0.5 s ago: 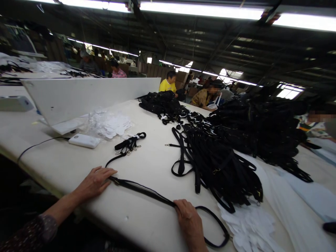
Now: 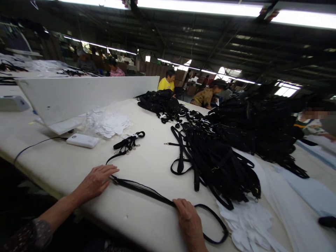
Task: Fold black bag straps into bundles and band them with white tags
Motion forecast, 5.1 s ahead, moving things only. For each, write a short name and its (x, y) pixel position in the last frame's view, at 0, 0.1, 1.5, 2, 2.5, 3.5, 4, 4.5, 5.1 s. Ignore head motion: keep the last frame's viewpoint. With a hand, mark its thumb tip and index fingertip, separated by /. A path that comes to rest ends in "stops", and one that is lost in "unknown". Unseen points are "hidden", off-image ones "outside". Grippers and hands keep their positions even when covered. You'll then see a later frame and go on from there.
black bag strap with metal clasps: (156, 196) (157, 196) (147, 205) (147, 198) (145, 204) (156, 200) (154, 198) (155, 199) (156, 199)
right hand: (182, 206)/(173, 201) (182, 207)/(173, 201) (151, 214)/(146, 206) (153, 211)/(147, 205) (154, 218)/(144, 205) (168, 209)/(170, 193) (169, 203)/(166, 202) (169, 204)/(166, 202) (169, 207)/(166, 202)

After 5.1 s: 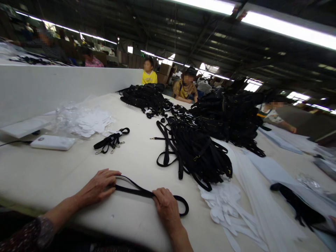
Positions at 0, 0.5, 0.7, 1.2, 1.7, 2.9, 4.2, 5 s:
black bag strap with metal clasps: (144, 193) (141, 194) (142, 194) (144, 195) (145, 195) (144, 197) (148, 207) (138, 201)
left hand: (113, 187)/(113, 187) (113, 189)/(112, 189) (113, 189)/(113, 188) (111, 184)/(111, 186) (112, 184)/(119, 176) (137, 200)/(147, 192) (140, 207)/(145, 206) (139, 213)/(143, 218)
right hand: (156, 197)/(153, 194) (169, 207)/(164, 196) (172, 208)/(167, 197) (180, 203)/(171, 198) (176, 203)/(171, 198) (149, 198)/(145, 197) (173, 214)/(172, 219) (150, 204)/(149, 204)

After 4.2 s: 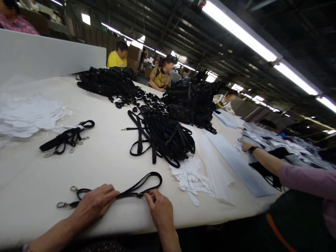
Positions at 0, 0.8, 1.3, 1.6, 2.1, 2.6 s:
black bag strap with metal clasps: (123, 195) (111, 193) (113, 190) (113, 190) (115, 193) (114, 193)
left hand: (115, 197)/(120, 194) (114, 203)/(118, 206) (116, 198)/(123, 198) (117, 198)/(122, 198) (114, 197)/(122, 193) (107, 193)/(113, 188)
right hand: (148, 193)/(148, 197) (126, 191)/(124, 191) (127, 192)/(123, 185) (126, 192)/(120, 190) (123, 199)/(120, 192) (123, 195)/(120, 190)

